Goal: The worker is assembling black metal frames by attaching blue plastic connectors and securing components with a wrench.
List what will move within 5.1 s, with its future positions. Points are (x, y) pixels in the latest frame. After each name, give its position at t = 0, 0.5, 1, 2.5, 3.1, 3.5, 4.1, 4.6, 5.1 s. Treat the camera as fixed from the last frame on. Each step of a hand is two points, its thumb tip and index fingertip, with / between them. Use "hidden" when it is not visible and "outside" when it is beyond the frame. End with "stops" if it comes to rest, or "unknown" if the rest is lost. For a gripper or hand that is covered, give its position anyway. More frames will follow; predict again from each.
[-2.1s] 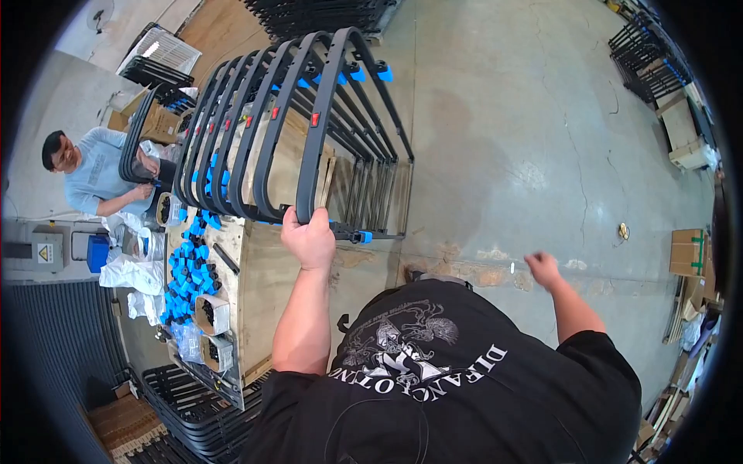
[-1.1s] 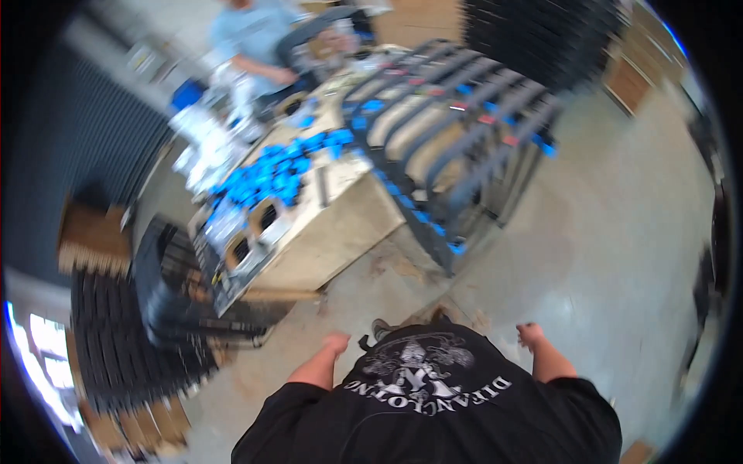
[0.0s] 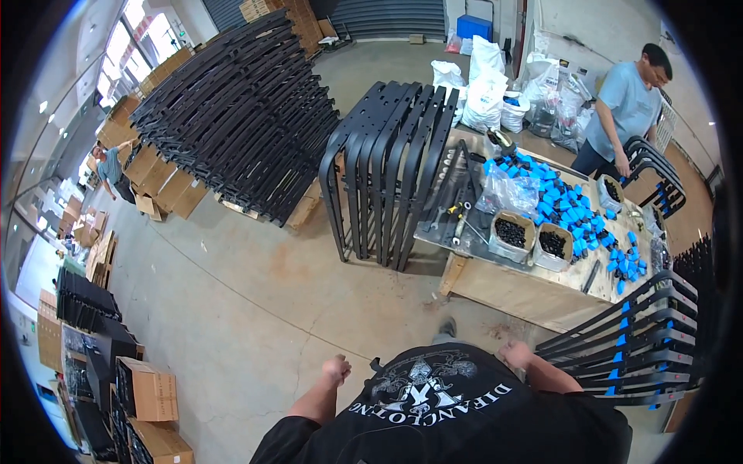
bare black metal frame: (333, 145) (333, 145) (361, 141) (221, 287) (224, 293) (277, 269) (328, 261) (394, 326) (470, 301)
left hand: (344, 356)/(346, 358) (313, 189)/(313, 189) (344, 131)/(342, 146) (244, 321)/(260, 332) (239, 334)/(257, 351) (268, 330)/(285, 342) (270, 322)/(262, 313) (353, 307)/(347, 317) (437, 263)/(439, 276)
right hand: (502, 351)/(506, 351) (489, 325)/(485, 328) (480, 322)/(483, 323) (479, 293)/(485, 297) (383, 282)/(388, 279) (316, 316)/(323, 315) (383, 338)/(388, 324) (499, 339)/(505, 332) (597, 321)/(603, 318)

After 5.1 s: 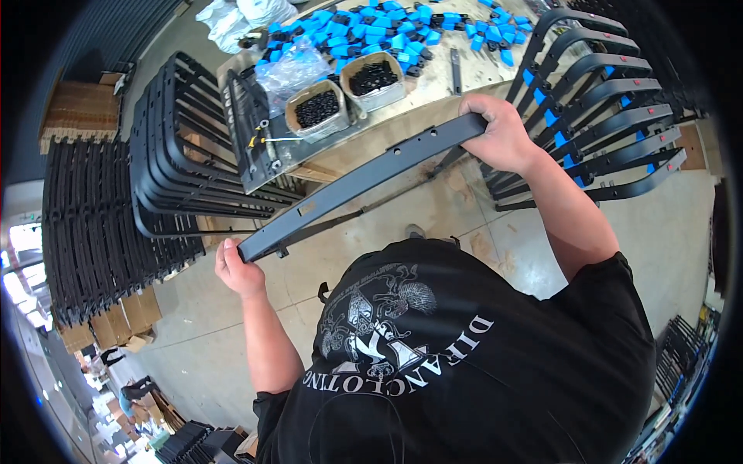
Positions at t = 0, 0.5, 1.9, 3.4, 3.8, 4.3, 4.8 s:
bare black metal frame: (348, 188) (333, 124) (323, 84) (334, 65) (316, 71) (305, 76) (320, 68)
left hand: (224, 243)/(240, 247) (225, 175)/(237, 184) (235, 122)/(242, 130) (281, 72)/(274, 88) stops
right hand: (461, 135)/(467, 124) (448, 87)/(452, 78) (456, 47)/(458, 27) (371, 104)/(368, 102) (356, 91)/(357, 82) (367, 86)/(363, 84) (373, 71)/(366, 74)

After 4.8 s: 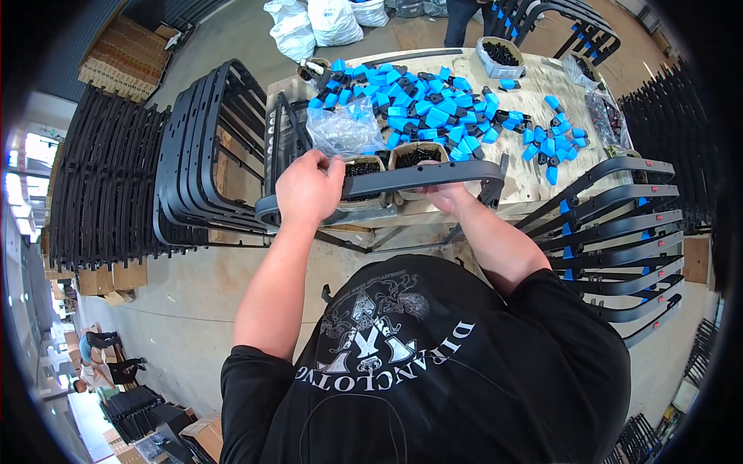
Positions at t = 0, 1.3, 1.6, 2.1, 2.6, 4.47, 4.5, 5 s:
left hand: (336, 161)/(325, 173) (380, 187)/(378, 179) (382, 185)/(383, 184) (380, 186)/(378, 185) (369, 184)/(369, 184) (369, 160)/(361, 160) stops
right hand: (423, 165)/(415, 165) (476, 303)/(474, 308) (466, 304)/(466, 309) (466, 286)/(467, 290) (477, 278)/(478, 283) (545, 161)/(548, 169) (545, 161)/(549, 169) (543, 158)/(543, 163)

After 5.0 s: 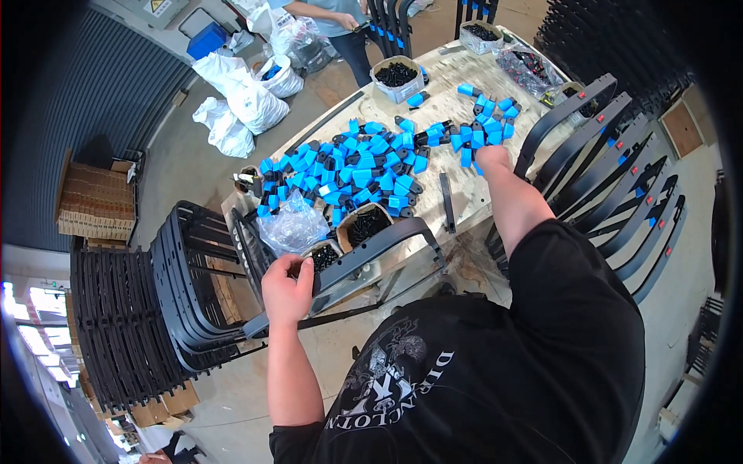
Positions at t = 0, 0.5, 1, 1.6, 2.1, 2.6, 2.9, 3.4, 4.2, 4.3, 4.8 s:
blue plastic connector: hidden (426, 267) (352, 292) (369, 295) (387, 299) (400, 285) (407, 277) (443, 280) (436, 276) (435, 276) (351, 272)
blue plastic connector: (479, 166) (442, 227) (442, 297) (380, 326) (392, 301) (444, 286) (418, 272) (435, 263) (425, 261) (425, 261) (346, 266)
handful of black bolts: hidden hidden hidden hidden (427, 293) (451, 274) (450, 280) (467, 263) (467, 266) (468, 266) (474, 263)
left hand: (308, 261)/(304, 264) (365, 304)/(347, 281) (360, 297)/(353, 289) (381, 330)/(378, 302) (405, 302)/(398, 290) (440, 291)/(443, 276) (431, 274)/(427, 270) (446, 260)/(443, 261) (428, 253)/(435, 257) (427, 253)/(433, 257) (366, 265)/(360, 267)
right hand: (484, 152)/(488, 156) (435, 244)/(434, 247) (444, 303)/(446, 314) (388, 323)/(405, 333) (425, 257)/(408, 290) (436, 245)/(426, 265) (438, 266)/(434, 275) (459, 244)/(459, 256) (460, 252)/(465, 262) (461, 252)/(465, 262) (466, 250)/(469, 258)

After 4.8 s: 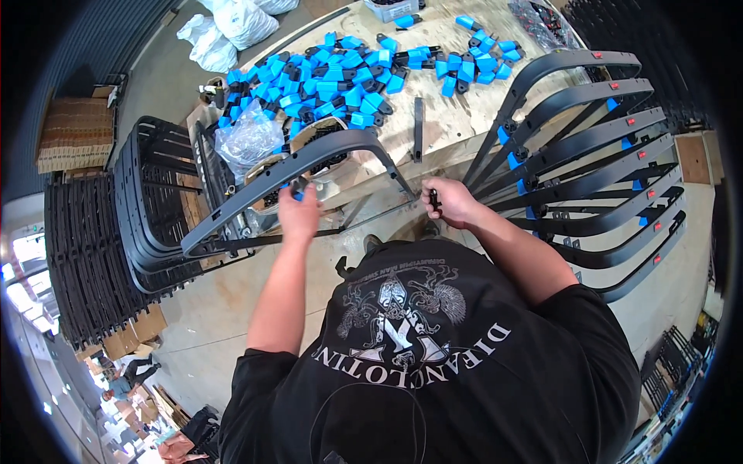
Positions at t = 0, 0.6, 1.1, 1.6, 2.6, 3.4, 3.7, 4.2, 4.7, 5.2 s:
blue plastic connector: (297, 191) (281, 190) stops
blue plastic connector: (289, 184) (268, 186) stops
handful of black bolts: (434, 200) (417, 156) hidden hidden hidden hidden hidden hidden hidden hidden
short black metal bar: (418, 128) (418, 128) (423, 147) (418, 223) hidden (310, 255) (280, 269) (323, 257) (310, 270) (330, 238)
long black metal bar: (203, 165) (203, 165) (203, 165) (203, 165) (205, 159) (128, 251) (159, 201) (392, 177) (550, 163) (523, 221)
left hand: (313, 185)/(308, 187) (298, 230)/(297, 230) (303, 272)/(304, 271) (203, 228)/(205, 224) (244, 174)/(244, 178) (218, 268)/(235, 251) (293, 263)/(297, 249) (345, 276)/(331, 279) (332, 271)/(328, 266) (350, 232)/(351, 222)
right hand: (427, 184)/(429, 193) (419, 151)/(438, 157) (434, 160)/(438, 167) (443, 227)/(446, 237) (472, 305)/(471, 312) (359, 261)/(363, 259) (324, 287)/(333, 281) (341, 235)/(347, 244) (507, 182)/(511, 200) (522, 247)/(527, 266)

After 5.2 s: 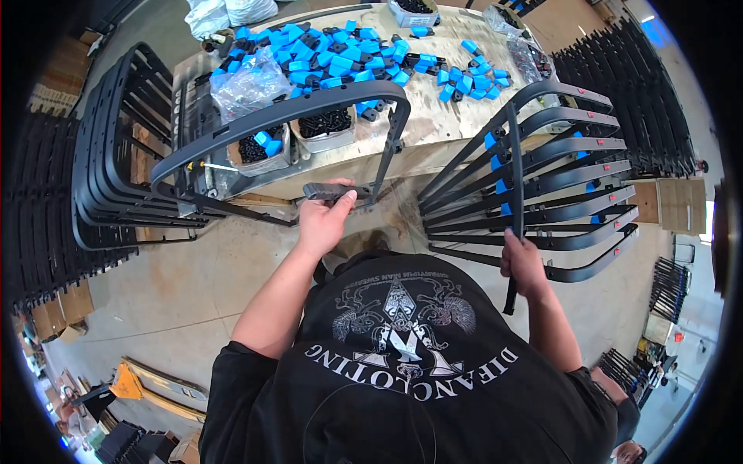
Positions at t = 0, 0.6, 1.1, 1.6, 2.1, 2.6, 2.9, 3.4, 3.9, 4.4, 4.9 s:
short black metal bar: (334, 193) (348, 168) (362, 151) (365, 153) (364, 151) (373, 144) (370, 144) (369, 139) (378, 147) (392, 152) (375, 179)
long black metal bar: (517, 203) (496, 204) (487, 194) (476, 197) (428, 162) (371, 162) (390, 147) (387, 140) (383, 135) (400, 144) (409, 120)
left hand: (351, 194)/(352, 185) (355, 162)/(358, 157) (376, 152)/(377, 146) (381, 156)/(381, 147) (386, 152)/(386, 148) (391, 149)/(388, 144) (390, 149)/(388, 145) (389, 145)/(387, 144) (391, 147)/(388, 149) (397, 159)/(391, 157) (386, 173)/(381, 172)
right hand: (508, 231)/(511, 249) (507, 245)/(503, 270) (509, 254)/(505, 274) (508, 255)/(506, 272) (523, 214)/(541, 216) (476, 168)/(500, 157) (469, 156)/(492, 146) (466, 148)/(491, 137) (463, 138)/(488, 128) (459, 142)/(479, 129) (504, 140)/(525, 137)

